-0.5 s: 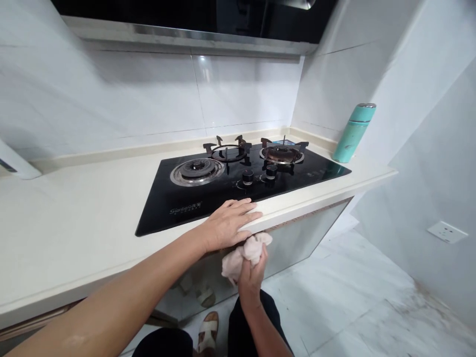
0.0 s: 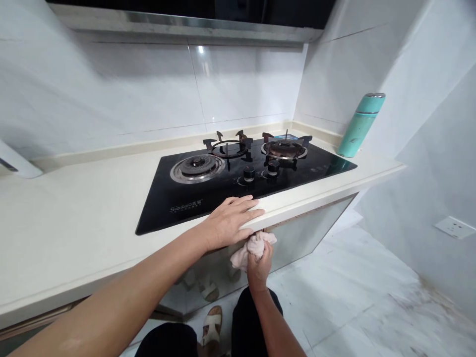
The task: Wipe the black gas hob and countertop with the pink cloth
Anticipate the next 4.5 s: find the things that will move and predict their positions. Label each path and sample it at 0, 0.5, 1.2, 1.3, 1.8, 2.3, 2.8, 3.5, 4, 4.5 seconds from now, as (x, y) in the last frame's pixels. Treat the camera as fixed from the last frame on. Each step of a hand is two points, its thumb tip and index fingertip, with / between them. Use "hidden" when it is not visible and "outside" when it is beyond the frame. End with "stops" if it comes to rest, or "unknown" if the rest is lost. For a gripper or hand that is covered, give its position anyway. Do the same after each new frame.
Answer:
pink cloth: (253, 248) (255, 253) (258, 259) (257, 260) (212, 263) (261, 250) (216, 263) (171, 295) (258, 264) (233, 275)
left hand: (253, 230)/(263, 213) (252, 231)/(262, 212) (252, 230)/(263, 212) (252, 230)/(263, 212) (252, 230)/(262, 211) (228, 247)/(238, 223) (108, 291)/(124, 251) (109, 292)/(122, 252) (113, 288)/(124, 250) (117, 292)/(125, 252)

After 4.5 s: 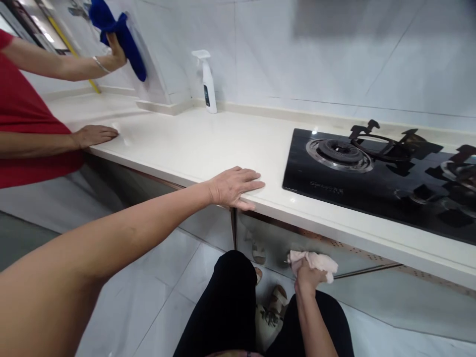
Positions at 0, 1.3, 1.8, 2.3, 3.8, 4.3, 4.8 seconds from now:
pink cloth: (312, 263) hidden hidden (192, 201) (233, 223) (175, 201) (198, 208)
right hand: (302, 246)/(307, 244) (294, 205)/(293, 193) (295, 203)/(297, 193) (296, 204)/(298, 193) unknown

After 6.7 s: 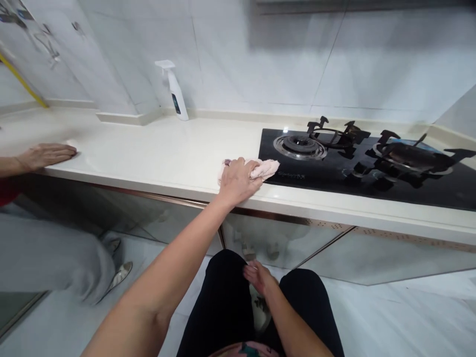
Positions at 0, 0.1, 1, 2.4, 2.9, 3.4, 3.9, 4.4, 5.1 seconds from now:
pink cloth: (251, 171) (251, 171) (252, 164) (316, 155) (354, 146) (334, 156) (320, 177) (342, 150) (360, 165)
left hand: (258, 177)/(258, 165) (257, 177)/(257, 166) (253, 174)/(254, 163) (332, 154)/(329, 152) (368, 148)/(365, 146) (350, 154)/(341, 153) (334, 174)/(329, 175) (350, 151)/(348, 151) (360, 167)/(365, 170)

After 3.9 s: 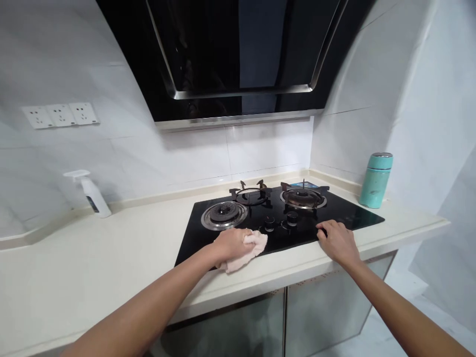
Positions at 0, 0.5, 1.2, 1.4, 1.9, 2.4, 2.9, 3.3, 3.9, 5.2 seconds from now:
pink cloth: (244, 249) (261, 211) (277, 220) (276, 213) (264, 210) (248, 240) (199, 229) (196, 229) (258, 247) (161, 303)
left hand: (252, 244)/(252, 243) (266, 211)/(267, 209) (277, 223)/(282, 223) (279, 215)/(281, 212) (269, 207)/(265, 203) (260, 236)/(256, 235) (203, 220)/(199, 218) (199, 220)/(195, 221) (280, 253)/(272, 245) (179, 295)/(177, 292)

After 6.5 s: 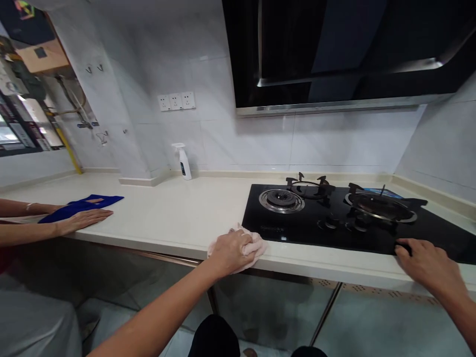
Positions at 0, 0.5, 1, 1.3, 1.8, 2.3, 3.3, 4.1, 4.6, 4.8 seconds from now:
pink cloth: (241, 247) (314, 248) (297, 250) (307, 241) (421, 243) (352, 240) (404, 252) (351, 242) (286, 232) (254, 237)
left hand: (252, 249)/(250, 247) (351, 266)/(339, 241) (243, 221)/(241, 215) (231, 227)/(229, 222) (233, 229)/(231, 224) (228, 228)/(230, 223) (233, 229)/(230, 224) (233, 230)/(231, 225) (232, 231)/(231, 226) (229, 229)/(230, 225)
right hand: (399, 246)/(400, 244) (398, 243)/(395, 241) (279, 253)/(283, 242) (305, 234)/(306, 233) (417, 231)/(425, 237) (349, 234)/(351, 233) (390, 239)/(403, 246) (346, 229)/(349, 231) (271, 225)/(275, 224) (238, 240)/(245, 232)

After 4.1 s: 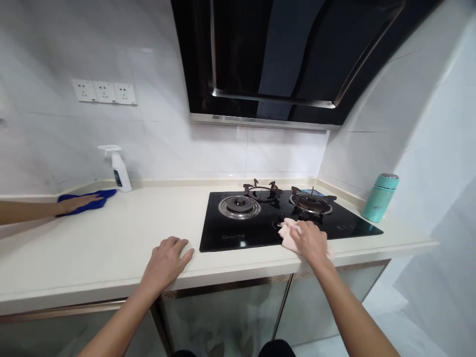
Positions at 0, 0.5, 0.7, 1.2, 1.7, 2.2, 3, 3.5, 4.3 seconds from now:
pink cloth: (297, 238) (247, 240) (215, 253) (285, 246) (232, 258) (247, 264) (389, 240) (364, 244) (276, 249)
right hand: (293, 228)/(295, 229) (232, 236)/(236, 234) (196, 261)/(205, 250) (281, 242)/(284, 239) (213, 265)/(222, 259) (244, 276)/(247, 264) (361, 230)/(362, 221) (349, 233)/(355, 226) (258, 249)/(265, 239)

